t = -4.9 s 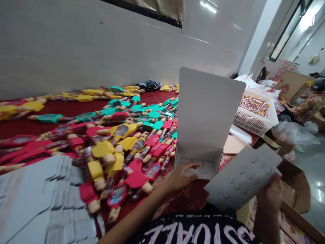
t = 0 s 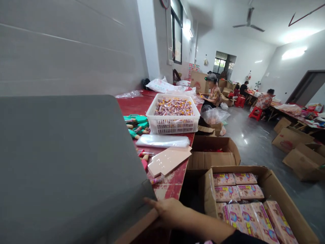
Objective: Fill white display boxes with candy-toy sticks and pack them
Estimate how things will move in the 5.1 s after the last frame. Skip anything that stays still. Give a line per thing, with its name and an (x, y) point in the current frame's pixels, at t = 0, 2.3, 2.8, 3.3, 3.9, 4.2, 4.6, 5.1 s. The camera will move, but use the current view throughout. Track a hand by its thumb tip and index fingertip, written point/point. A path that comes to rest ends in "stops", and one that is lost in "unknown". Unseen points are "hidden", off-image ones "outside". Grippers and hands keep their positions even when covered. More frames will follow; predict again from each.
white display box: (69, 173) (14, 210) (76, 174) (133, 151) (128, 153) (123, 153) stops
perforated cardboard insert: (140, 227) outside (125, 226) (126, 227) (130, 240) (133, 231) stops
right hand: (146, 235)/(145, 202) outside/(111, 233) outside/(135, 210) (140, 231)/(142, 208) (140, 232)/(144, 215) outside (138, 214)/(139, 219) outside

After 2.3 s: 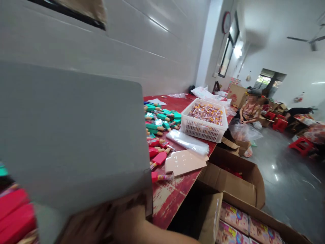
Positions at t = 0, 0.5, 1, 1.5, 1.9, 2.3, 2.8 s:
white display box: (81, 156) (120, 145) (159, 142) (155, 143) (151, 142) stops
perforated cardboard insert: (99, 222) (126, 212) (126, 214) (120, 234) (126, 226) stops
right hand: (112, 229)/(114, 212) (119, 238)/(139, 200) (132, 228)/(144, 203) (129, 233)/(140, 214) outside (131, 214)/(130, 220) outside

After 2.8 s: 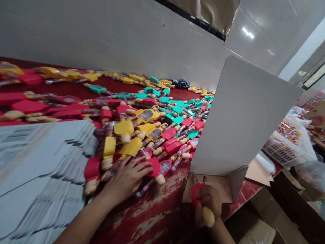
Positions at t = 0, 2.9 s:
left hand: (136, 175)/(154, 169) (203, 170)/(202, 167)
right hand: (199, 203)/(198, 207) (204, 189)/(205, 191)

